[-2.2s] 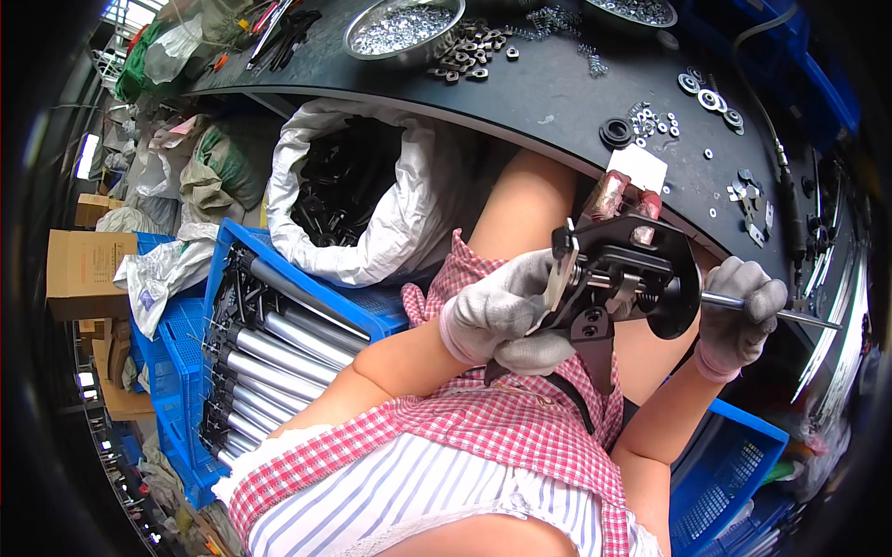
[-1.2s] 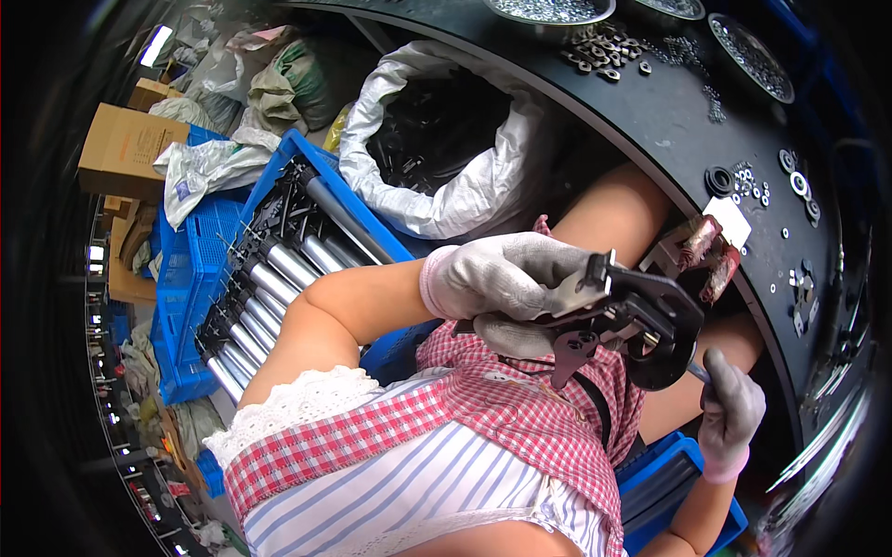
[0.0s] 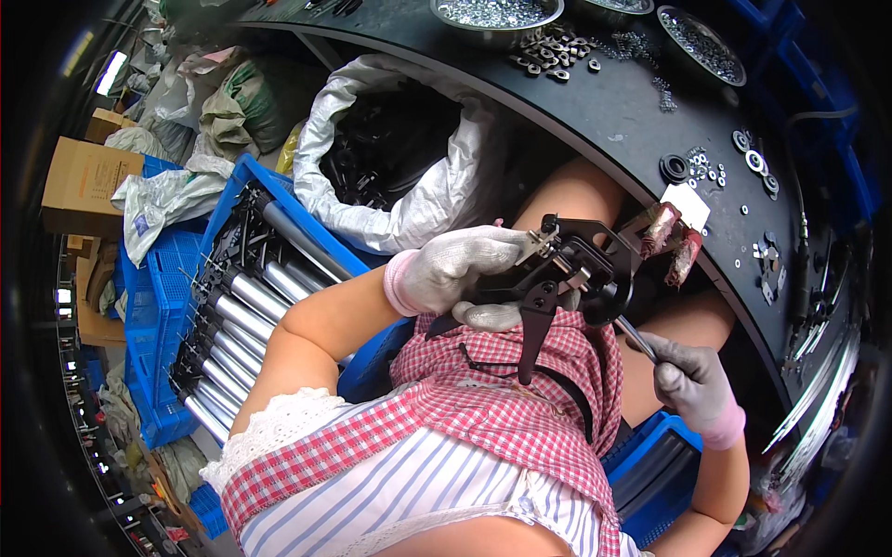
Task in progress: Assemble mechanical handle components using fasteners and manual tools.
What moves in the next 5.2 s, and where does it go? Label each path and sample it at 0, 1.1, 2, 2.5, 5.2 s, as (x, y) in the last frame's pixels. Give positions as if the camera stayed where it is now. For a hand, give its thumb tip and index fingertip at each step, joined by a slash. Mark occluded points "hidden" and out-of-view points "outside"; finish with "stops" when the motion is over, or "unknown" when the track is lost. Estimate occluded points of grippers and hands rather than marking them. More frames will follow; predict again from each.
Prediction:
black caulking gun handle with steel rod: (569, 267) (532, 166) (630, 239) (615, 279) (747, 392)
left hand: (520, 242)/(573, 283) (405, 128)/(473, 109) (554, 262)/(554, 176) (578, 294)/(585, 221) (708, 355)/(739, 388)
right hand: (648, 379)/(634, 342) (731, 339)/(738, 325) (719, 347)/(725, 342) (666, 358)/(662, 361) (791, 387)/(807, 369)

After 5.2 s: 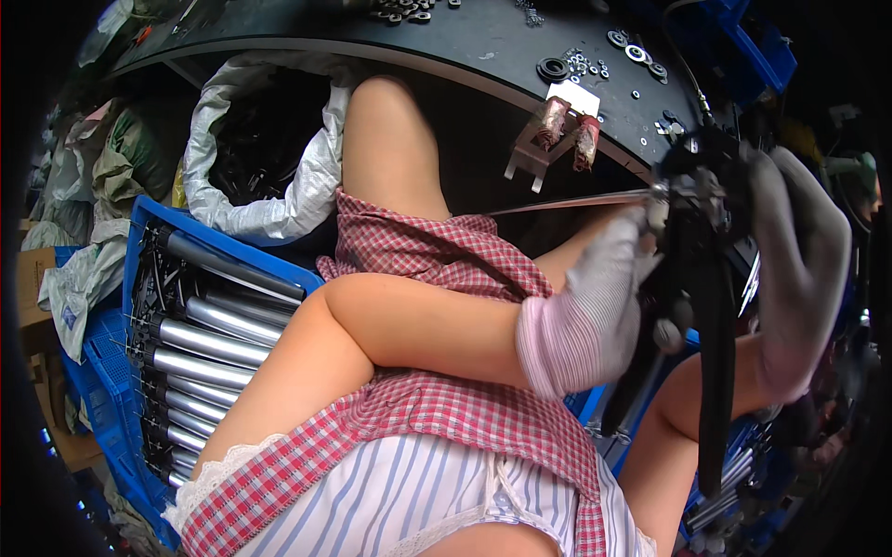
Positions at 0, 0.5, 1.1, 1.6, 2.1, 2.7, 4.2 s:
black caulking gun handle with steel rod: (697, 223) (553, 166) (551, 155) (539, 178) (558, 166) stops
black rubber ring: (553, 70) (553, 70) (553, 70) (553, 70) (535, 79) hidden (564, 139)
large black ribbed cap: hidden hidden hidden hidden hidden (676, 278) (622, 226)
left hand: (638, 207)/(686, 226) (529, 172)/(549, 177) (491, 172)/(502, 178) (513, 185)/(508, 189) (537, 95)/(541, 70) (568, 162)/(586, 143) outside
right hand: (740, 188)/(748, 176) (639, 145)/(635, 158) (593, 275)/(590, 273) (498, 185)/(492, 179) (595, 264)/(592, 255) (668, 278)/(676, 278) (601, 230)/(619, 235)

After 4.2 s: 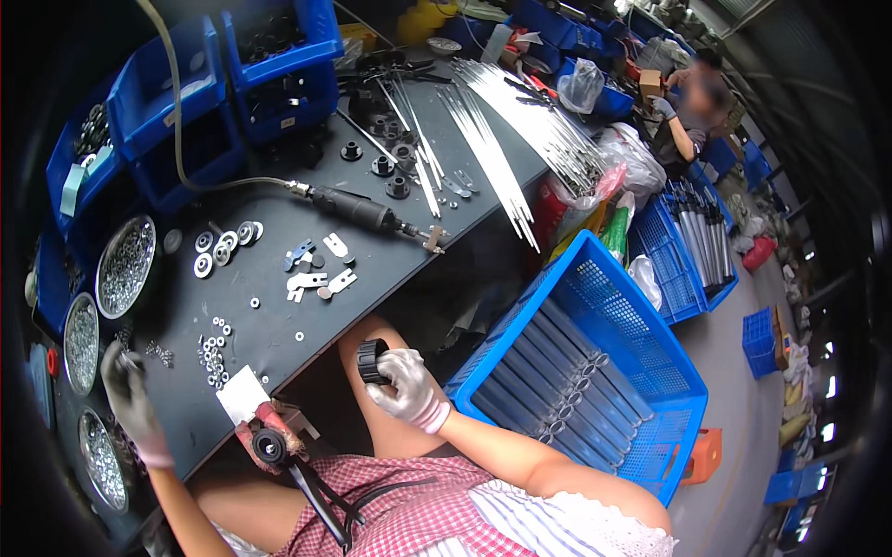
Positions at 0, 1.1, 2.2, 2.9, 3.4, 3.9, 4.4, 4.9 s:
large black ribbed cap: (372, 362) (311, 447) (340, 434) (278, 450) (281, 448) (277, 432) (277, 437) (272, 431)
small coil spring: (128, 348) (246, 445) (261, 454) (261, 454) (261, 454) (261, 454) hidden hidden
black flanged retainer with four holes: hidden hidden hidden hidden hidden (263, 447) (246, 462) (245, 453)
left hand: (131, 364)/(121, 344) (245, 451)/(236, 442) (301, 463)/(243, 432) (305, 451)/(252, 430) (311, 446)/(255, 428) (307, 435)/(241, 413) (306, 431)/(233, 411) (306, 429)/(234, 410)
right hand: (367, 387)/(379, 371) (329, 467)/(323, 446) (359, 452)/(355, 436) (292, 291)/(274, 285) (292, 143)/(288, 134) (272, 427)/(265, 414) (275, 436)/(245, 441) (274, 431)/(252, 435)

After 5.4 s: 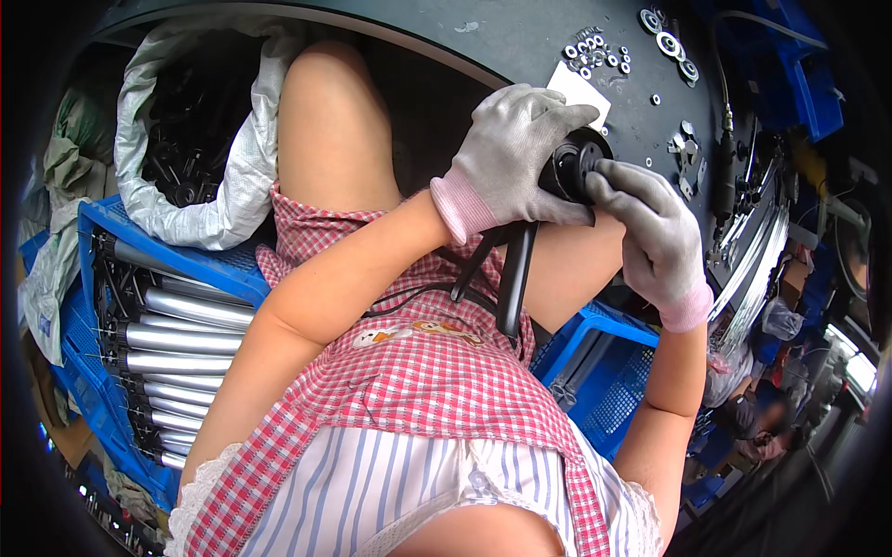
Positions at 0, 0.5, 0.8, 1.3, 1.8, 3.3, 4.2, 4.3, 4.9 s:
large black ribbed cap: (573, 166) (572, 167) (516, 148) (524, 141) (527, 161) (567, 189) (571, 164) (572, 161) (563, 155)
black flanged retainer with four holes: (585, 163) (593, 148) (580, 150) (561, 153) (577, 166) (577, 166) (565, 159) (569, 157) (557, 156)
black pneumatic driver: (725, 177) (725, 177) (725, 177) (725, 177) (725, 177) (705, 308) (736, 167) (742, 173) (734, 156)
left hand: (584, 210)/(591, 116) (586, 209)/(596, 116) (532, 208)/(516, 98) (531, 190)/(509, 85) (533, 201)/(540, 115) (572, 219)/(589, 126) (572, 198)/(576, 118) (572, 199)/(579, 118) (572, 206)/(574, 115)
right hand: (618, 210)/(603, 193) (621, 214)/(593, 166) (553, 210)/(539, 176) (530, 195)/(526, 173) (674, 184)/(690, 156) (753, 352)/(767, 291) (739, 152)/(744, 85) (747, 150)/(751, 76) (727, 141)/(717, 74)

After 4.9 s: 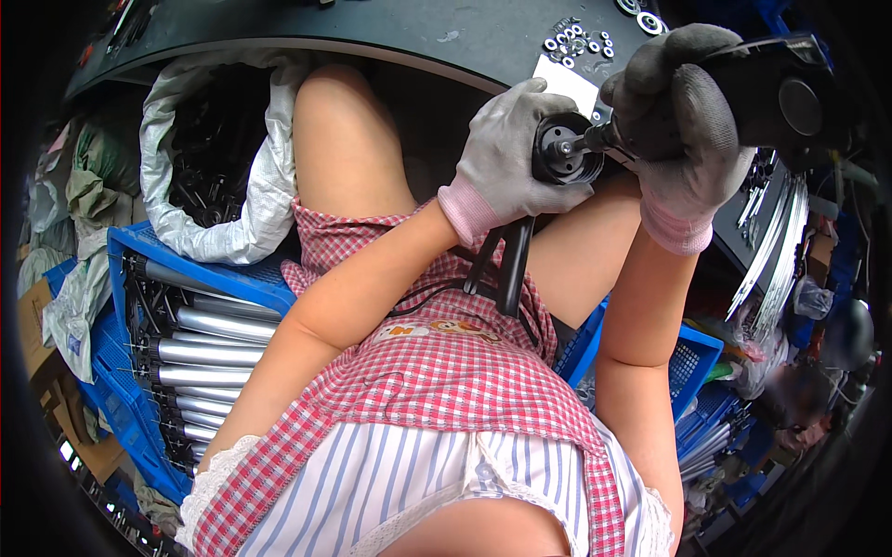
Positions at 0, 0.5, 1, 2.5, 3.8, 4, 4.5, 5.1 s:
large black ribbed cap: (567, 149) (589, 150) (580, 151) stops
black flanged retainer with four holes: (560, 149) (542, 151) (542, 151) hidden hidden hidden hidden hidden
black pneumatic driver: (711, 109) (856, 205) (737, 170) (739, 159) stops
left hand: (578, 195)/(566, 105) (564, 191)/(554, 106) (466, 166)/(445, 143) (593, 168)/(599, 152) (582, 157)/(583, 147) (593, 157)/(584, 145) (596, 153)/(588, 139) (597, 152)/(591, 136)

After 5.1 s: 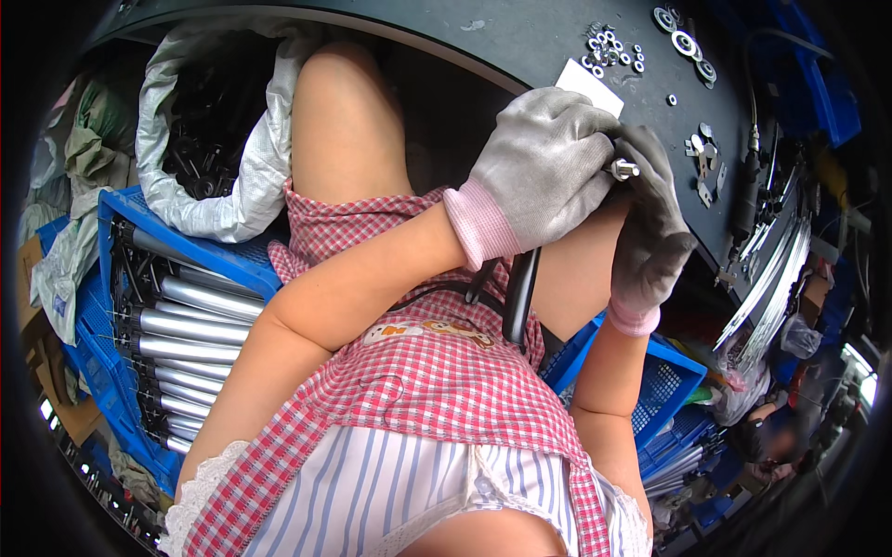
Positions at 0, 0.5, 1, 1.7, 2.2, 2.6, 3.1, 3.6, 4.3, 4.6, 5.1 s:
steel hex nut: (620, 170) (620, 168) (596, 180) hidden hidden hidden hidden hidden hidden hidden hidden
round metal backing disc: (683, 43) (683, 43) (683, 43) (624, 167) (605, 179) (606, 167) (609, 177) (608, 168) hidden hidden hidden
white plastic piston disc: hidden hidden outside hidden hidden (642, 1) (651, 7) (682, 18) (615, 184) (615, 185) (622, 178)
left hand: (612, 170)/(607, 153) (607, 169)/(606, 149) (594, 190)/(594, 157) (628, 236)/(622, 128) (589, 209)/(617, 168) (593, 192)/(621, 152) (593, 199)/(620, 159) (603, 196)/(623, 149) (626, 232)/(630, 148) (618, 235)/(626, 147) (629, 222)/(631, 144)
right hand: (709, 242)/(633, 142) (698, 240)/(645, 140) (704, 74)/(707, 67) (609, 208)/(619, 190) outside outside (643, 6)/(667, 7) (689, 37)/(684, 21) (646, 122)/(647, 110) (585, 81)/(609, 84) (600, 74)/(610, 61)

